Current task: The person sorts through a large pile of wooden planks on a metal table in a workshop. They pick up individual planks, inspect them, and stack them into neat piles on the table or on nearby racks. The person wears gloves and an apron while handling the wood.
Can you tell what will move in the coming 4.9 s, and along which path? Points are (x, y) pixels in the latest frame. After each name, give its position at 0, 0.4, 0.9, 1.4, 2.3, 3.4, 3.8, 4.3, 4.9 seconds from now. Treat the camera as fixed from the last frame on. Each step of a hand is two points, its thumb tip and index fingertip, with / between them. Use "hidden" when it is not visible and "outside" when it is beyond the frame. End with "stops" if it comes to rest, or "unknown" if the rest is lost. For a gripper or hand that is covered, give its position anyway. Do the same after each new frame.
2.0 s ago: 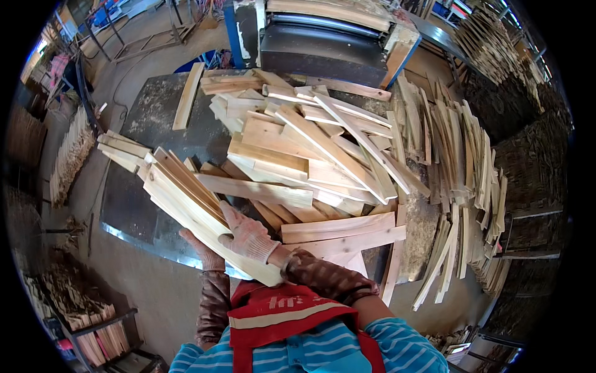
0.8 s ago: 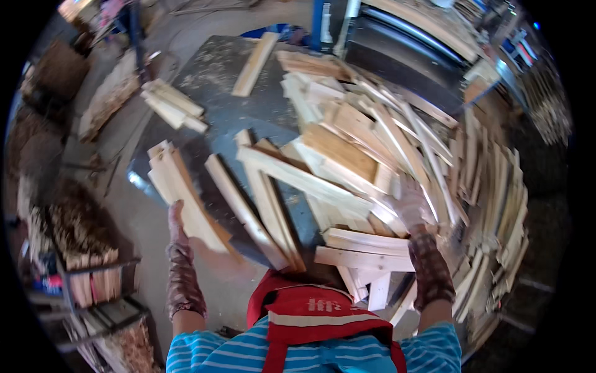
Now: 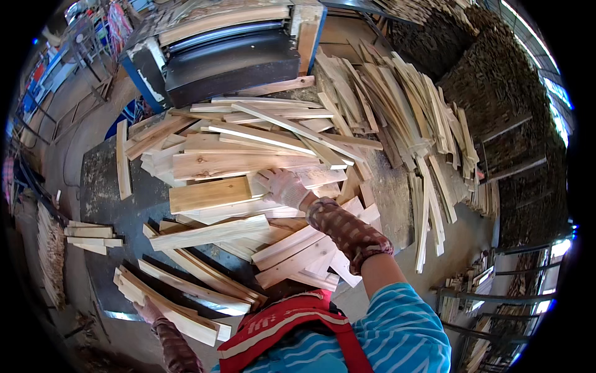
stack of wooden planks: (168, 308) (162, 321) stops
pale flat plank: (242, 209) (252, 210) (215, 230) (170, 315) hidden hidden hidden hidden hidden
wide tan plank: (228, 193) (228, 193) (228, 193) (236, 186) (179, 270) (164, 288) (162, 315) (154, 317) hidden
wide pale pinkish plank: hidden hidden hidden (238, 220) (238, 220) (238, 220) (235, 202) (227, 204) (145, 309)
left hand: (147, 302)/(138, 304) (221, 253)/(208, 238) (174, 247)/(176, 236) (154, 310)/(152, 308) (178, 280)/(179, 271) (172, 296)/(172, 277) (154, 316)/(154, 313) (161, 307)/(146, 311) (140, 307)/(144, 297)
right hand: (267, 204)/(261, 182) (259, 197)/(254, 183) (247, 238)/(244, 214) (292, 195)/(288, 172) (264, 241)/(258, 221) (213, 310)/(198, 286) (285, 221)/(291, 186) (295, 222)/(291, 194) (235, 204)/(240, 176)

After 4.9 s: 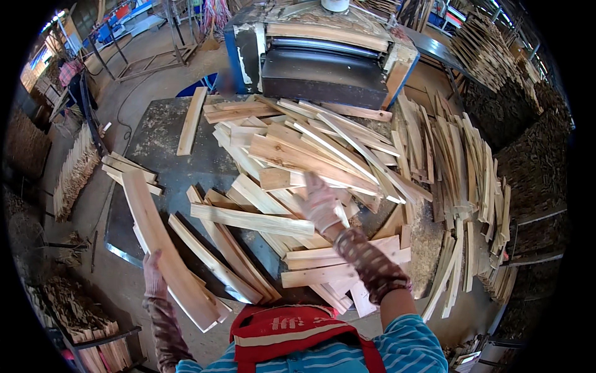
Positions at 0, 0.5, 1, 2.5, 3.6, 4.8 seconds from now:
wide pale pinkish plank: (166, 254) (167, 276) (165, 275) (165, 275) hidden hidden
light wooden plank: (303, 160) (292, 154) (277, 170) (230, 244) (172, 269) (167, 265)
golden plank with dark knots: (312, 154) (301, 151) (270, 147) (272, 190) (277, 200) (204, 228)
left hand: (158, 250)/(165, 244) (161, 276)/(151, 272) (286, 229)/(258, 198) (208, 244)/(233, 233) (167, 274)/(150, 268) (176, 211)/(174, 193)
right hand: (293, 196)/(306, 174) (320, 175)/(324, 160) (296, 174)/(301, 171) (298, 254)/(303, 233) (302, 264)/(319, 233) (296, 280)/(290, 263)

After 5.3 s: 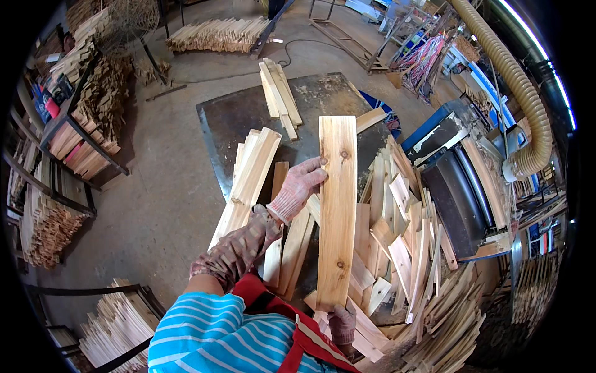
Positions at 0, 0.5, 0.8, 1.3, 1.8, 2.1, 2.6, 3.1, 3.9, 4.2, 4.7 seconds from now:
golden plank with dark knots: (337, 211) (319, 215) (321, 217) (310, 221) (252, 174) (242, 189) (247, 189) (254, 164) (256, 176) (257, 181) (254, 176)
long cream plank: hidden hidden hidden hidden hidden hidden (413, 232) (255, 191) (252, 193) (266, 198) (259, 198)
left hand: (324, 172)/(328, 162) (307, 169)/(317, 170) (306, 214)/(314, 214) (301, 221)/(306, 222) (233, 192)/(235, 191) (231, 198)/(226, 188) (236, 199)/(229, 191) (234, 203)/(234, 195) (236, 204)/(229, 194) (244, 208)/(230, 190) (253, 215)/(238, 188)
right hand: (339, 306)/(335, 293) (334, 302)/(329, 291) (318, 282)/(318, 273) (314, 273)/(311, 269) (387, 265)/(407, 257) (390, 271)/(403, 257) (393, 262)/(417, 236) (237, 226)/(220, 214) (230, 199)/(264, 185) (255, 204)/(278, 194) (253, 209)/(265, 196)

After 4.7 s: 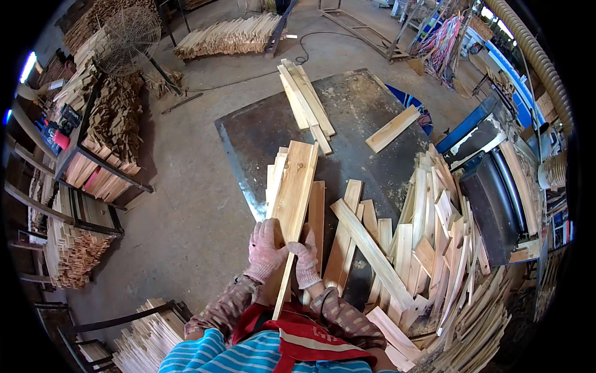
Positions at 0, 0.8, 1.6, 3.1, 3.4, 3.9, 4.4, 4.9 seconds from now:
stack of wooden planks: (277, 205) (277, 205) (277, 205) (303, 231) (324, 243) (320, 301) (329, 296) (344, 278)
golden plank with dark knots: (290, 205) (286, 209) (248, 216) (297, 234) (310, 230) (317, 277) (333, 284) (331, 275)
left hand: (291, 247)/(272, 220) (292, 249)/(274, 215) (236, 233)/(264, 220) (267, 239)/(279, 246) (316, 246)/(321, 254) (319, 290)/(324, 297) (308, 277)/(322, 284) (313, 262)/(317, 262)
right hand: (292, 244)/(303, 224) (298, 244)/(300, 226) (281, 245)/(305, 226) (292, 251)/(293, 253) (291, 282)/(294, 271) (311, 318)/(323, 309) (320, 307)/(335, 302) (332, 289)/(333, 277)

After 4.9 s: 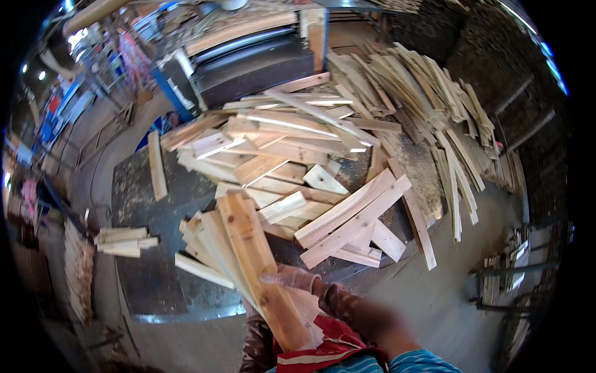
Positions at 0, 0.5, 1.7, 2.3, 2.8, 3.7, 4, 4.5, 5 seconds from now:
stack of wooden planks: (250, 266) (258, 283) (513, 325) outside outside outside outside outside outside
golden plank with dark knots: (261, 269) (251, 272) (523, 307) outside outside outside outside outside outside
left hand: (248, 281)/(254, 274) (277, 260)/(284, 255) (495, 308)/(490, 306) outside outside outside outside outside outside
right hand: (261, 278)/(257, 270) (276, 312)/(269, 291) (515, 325)/(518, 332) outside outside outside outside outside outside

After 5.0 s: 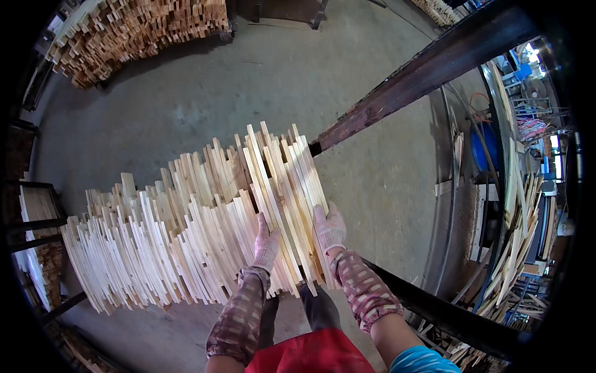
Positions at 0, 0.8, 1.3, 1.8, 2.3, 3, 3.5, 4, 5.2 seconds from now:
stack of wooden planks: (289, 210) (336, 228) (336, 228) (336, 228) hidden hidden hidden hidden hidden
pinkish tan plank: hidden (511, 260) (511, 260) (511, 260) (511, 260) (511, 245) (517, 191) (508, 188) (497, 168)
long whitish plank: hidden (522, 200) (522, 200) (522, 200) (522, 200) (522, 200) (522, 200) (514, 180) (503, 166)
left hand: (278, 228)/(257, 213) (310, 325)/(310, 320) (379, 324)/(375, 319) (436, 265)/(430, 256) (497, 196)/(493, 179) (501, 199)/(498, 176) (497, 198)/(490, 180) (495, 191)/(490, 192) (495, 180)/(491, 174)
right hand: (318, 207)/(330, 203) (328, 339)/(328, 335) (404, 316)/(399, 313) (472, 299)/(465, 294) (491, 280)/(499, 277) (517, 262)/(517, 259) (515, 219)/(519, 211) (508, 211)/(507, 210) (501, 185)/(493, 189)

